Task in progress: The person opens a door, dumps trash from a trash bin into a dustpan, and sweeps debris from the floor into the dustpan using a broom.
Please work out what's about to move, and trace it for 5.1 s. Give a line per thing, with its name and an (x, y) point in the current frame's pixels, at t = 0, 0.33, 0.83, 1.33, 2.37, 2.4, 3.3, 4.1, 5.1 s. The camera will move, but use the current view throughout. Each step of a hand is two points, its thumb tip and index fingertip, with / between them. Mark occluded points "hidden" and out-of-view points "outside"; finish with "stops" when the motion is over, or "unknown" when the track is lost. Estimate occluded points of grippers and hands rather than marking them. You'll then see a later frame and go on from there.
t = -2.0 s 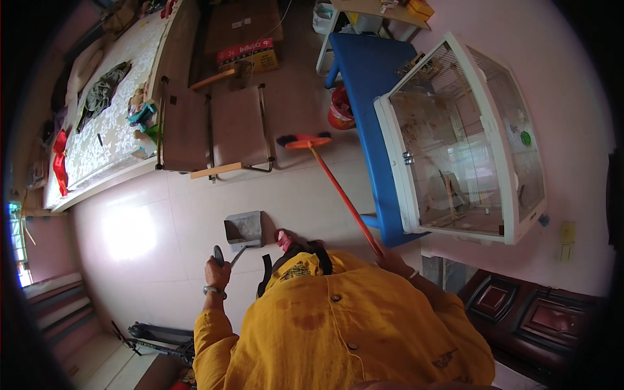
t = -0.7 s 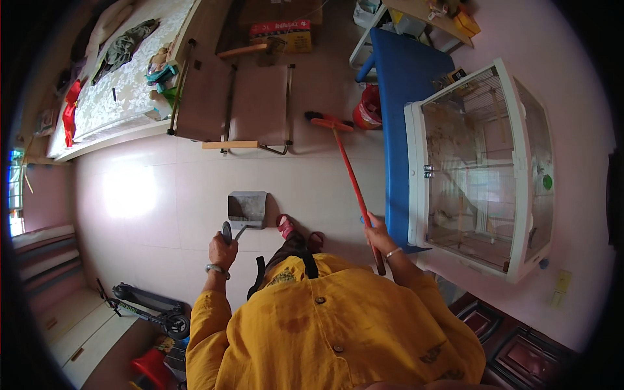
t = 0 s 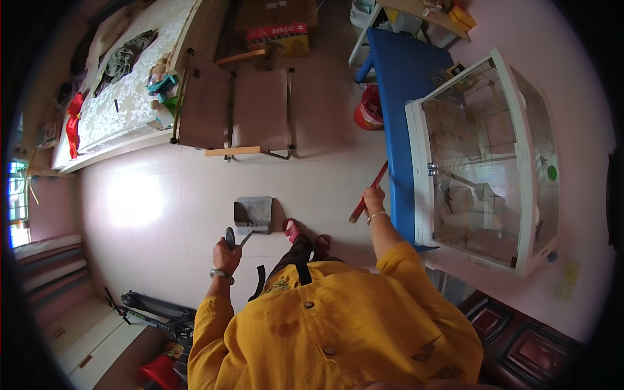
red and orange broom: (375, 183) (383, 167) (372, 187) (358, 206) (363, 187) (362, 185) (367, 163) (374, 253) (417, 305)
grey long-handled dustpan: (253, 216) (253, 214) (255, 217) (256, 221) (259, 225) (258, 224) (261, 217) (258, 226) (267, 229)
red trash bin with plastic liner: (370, 109) (370, 109) (341, 133) (316, 185) stops
left hand: (238, 245)/(232, 247) (237, 246)/(231, 248) (236, 247)/(231, 249) (234, 247)/(228, 247) (240, 263)/(235, 259) (239, 261)/(235, 257) (240, 248)/(236, 244) (239, 238)/(235, 234) (243, 241)/(239, 236)
right hand: (368, 188)/(371, 181) (377, 180)/(383, 170) (381, 233)/(384, 216) (386, 272)/(386, 255) (383, 229)/(384, 211) (383, 229)/(383, 211) (417, 201)/(416, 193) (390, 317)/(391, 312) (450, 297)/(453, 295)

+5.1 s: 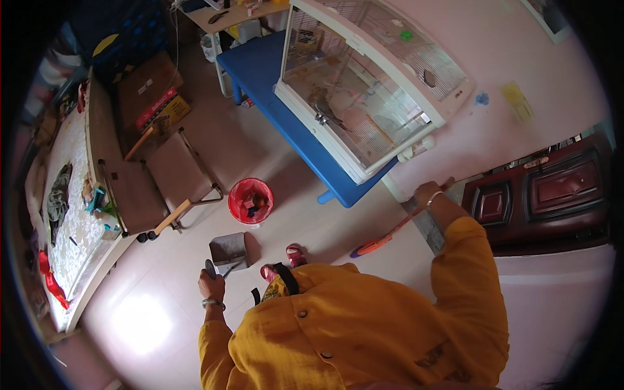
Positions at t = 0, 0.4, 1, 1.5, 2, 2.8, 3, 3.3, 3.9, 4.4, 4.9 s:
red and orange broom: (398, 227) (385, 211) (362, 207) (307, 223) (285, 229) (347, 224) (344, 230) (340, 227) (310, 248) (300, 237) (357, 231)
grey long-handled dustpan: (228, 254) (229, 254) (226, 250) (219, 238) (217, 230) (223, 232) (224, 236) (224, 235) (225, 234) (229, 228) (233, 230)
left hand: (216, 275)/(212, 273) (216, 282)/(210, 282) (214, 280)/(210, 281) (215, 285)/(209, 285) (213, 289)/(207, 287) (207, 293)/(203, 291) (208, 295)/(203, 293) (206, 293)/(198, 292) (204, 298)/(199, 294) (200, 292)/(198, 291) (199, 290)/(196, 288)
right hand: (421, 199)/(423, 196) (396, 184)/(398, 182) (363, 199)/(362, 197) (319, 201)/(313, 192) (297, 231)/(295, 230) (294, 241)/(292, 237) (287, 247)/(287, 242) (291, 248)/(288, 245) (292, 263)/(293, 261) (306, 247)/(307, 247) (363, 233)/(362, 233)

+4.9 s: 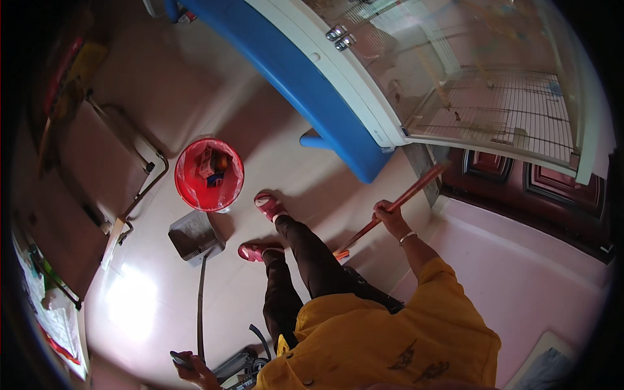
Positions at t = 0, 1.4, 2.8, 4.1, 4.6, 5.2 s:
red and orange broom: (380, 218) (371, 194) (327, 234) stops
red trash bin with plastic liner: (209, 175) (209, 175) (211, 169) (229, 210) (229, 213) (230, 215)
gold drink can: (222, 162) (222, 162) (222, 162) hidden (235, 203) (234, 208)
blue drink can: (215, 179) (215, 179) (215, 179) (228, 212) stops
small green and white carton: (206, 164) (206, 164) (206, 164) hidden (224, 201) (228, 203)
left hand: (194, 354)/(189, 350) (196, 352)/(192, 349) (215, 376)/(210, 372) (237, 369)/(229, 370) (250, 276)/(243, 272) (224, 231)/(221, 231)
right hand: (379, 210)/(379, 210) (365, 191)/(372, 187) (244, 193)/(237, 189) (232, 201)/(220, 196) (213, 189)/(201, 189) (208, 195)/(212, 194)

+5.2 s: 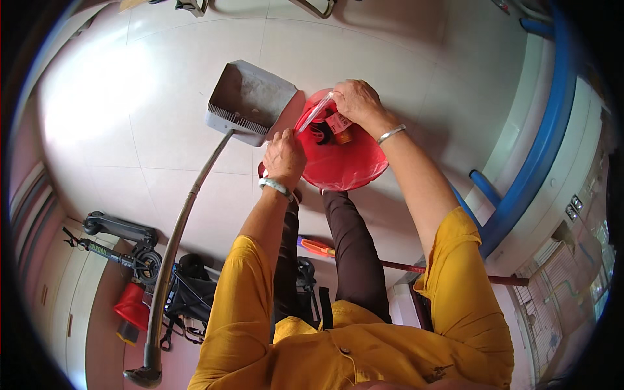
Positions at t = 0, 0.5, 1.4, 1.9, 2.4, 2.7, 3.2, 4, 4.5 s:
red trash bin with plastic liner: (340, 141) (340, 142) (343, 143) (324, 125) (310, 117) (286, 112) (266, 119) (323, 134) (326, 143)
gold drink can: (342, 136) (341, 139) (343, 141) (357, 127) (329, 82) (312, 57) (283, 21) stops
blue drink can: (321, 132) (319, 134) (322, 134) (336, 140) hidden hidden hidden (273, 97) (273, 97)
small green and white carton: (338, 122) (341, 123) (344, 123) (337, 114) hidden hidden hidden (233, 104) (233, 104)
left hand: (299, 139)/(292, 133) (297, 132)/(294, 128) (310, 125)/(310, 112) (284, 138)/(284, 128) (277, 153)/(282, 152) (266, 144)/(282, 136) (269, 155)/(281, 147) (290, 166)/(295, 156) (300, 167)/(305, 162)
right hand: (338, 91)/(339, 95) (334, 96)/(337, 97) (371, 111)/(374, 90) (365, 167)/(366, 161) (261, 142)/(249, 130) (230, 144)/(228, 142) (212, 166)/(211, 162) (256, 164)/(254, 159) (357, 188)/(358, 183)

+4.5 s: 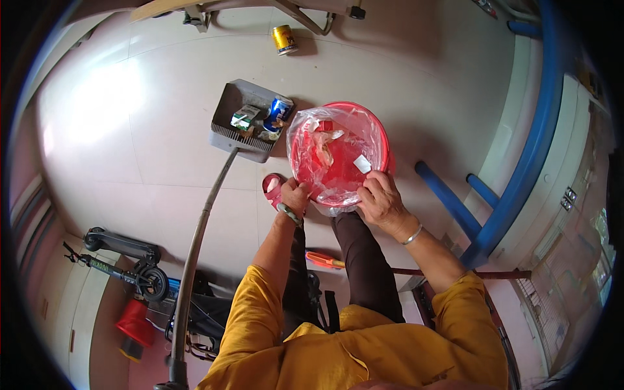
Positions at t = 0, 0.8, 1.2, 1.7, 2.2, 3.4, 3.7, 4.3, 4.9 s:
red trash bin with plastic liner: (338, 156) (338, 152) (277, 152) (249, 119) (293, 144) (330, 175) (325, 184) (340, 182) (438, 129)
crumpled tissues: (323, 148) hidden hidden hidden hidden hidden hidden (306, 129) (306, 129)
left hand: (307, 181)/(310, 175) (279, 209)/(280, 206) (279, 282)/(277, 271) (280, 279)/(278, 271) (277, 280)/(276, 272) (252, 166)/(259, 167) (253, 172)/(260, 173) (279, 283)/(279, 278) (273, 280)/(273, 274)
right hand: (364, 198)/(366, 193) (354, 179)/(359, 170) (329, 131)/(344, 126) (331, 108)/(322, 110) (316, 128)/(315, 126) (375, 161)/(366, 164) (377, 163)/(368, 165) (407, 173)/(404, 174) (402, 159)/(408, 158)

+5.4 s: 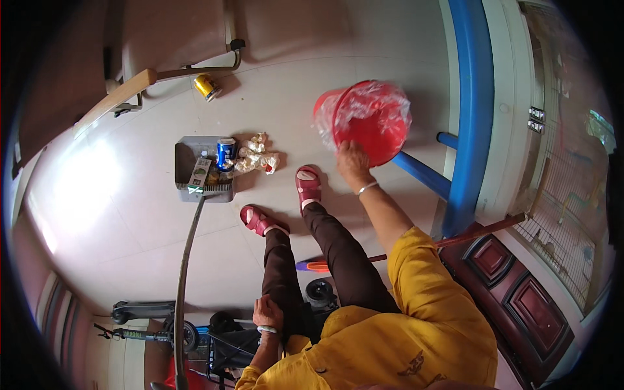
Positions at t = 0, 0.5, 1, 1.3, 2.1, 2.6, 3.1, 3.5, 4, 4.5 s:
red and orange broom: (378, 257) (398, 255) (414, 285) (419, 291) (378, 305) (382, 303) (340, 309) (256, 330) (288, 340) (245, 328)
grey long-handled dustpan: (205, 171) (205, 171) (205, 171) (205, 182) (204, 179) (207, 181) (203, 197) (204, 204) stops
red trash bin with plastic liner: (363, 123) (400, 117) stops
blue drink can: (226, 154) (226, 154) (226, 154) (226, 154) (226, 154) (226, 154) (226, 184) hidden hidden hidden
crumpled tissues: (255, 156) (255, 156) (255, 156) (255, 156) (255, 156) (255, 156) (255, 156) (202, 208) (186, 306) hidden
left hand: (271, 298)/(270, 295) (248, 325)/(247, 318) (166, 366)/(166, 353) (165, 355)/(157, 336) (189, 318)/(179, 306) (177, 323)/(168, 311) (168, 339)/(162, 327) (190, 345)/(183, 333) (187, 341)/(180, 330) (188, 345)/(181, 335)
right hand: (345, 154)/(349, 146) (406, 247)/(402, 233) (426, 284)/(424, 278) (443, 304)/(443, 298) (395, 332)/(394, 324) (391, 309)/(390, 300) (361, 329)/(362, 304) (327, 346)/(320, 319) (336, 339)/(328, 312) (324, 340)/(317, 317)

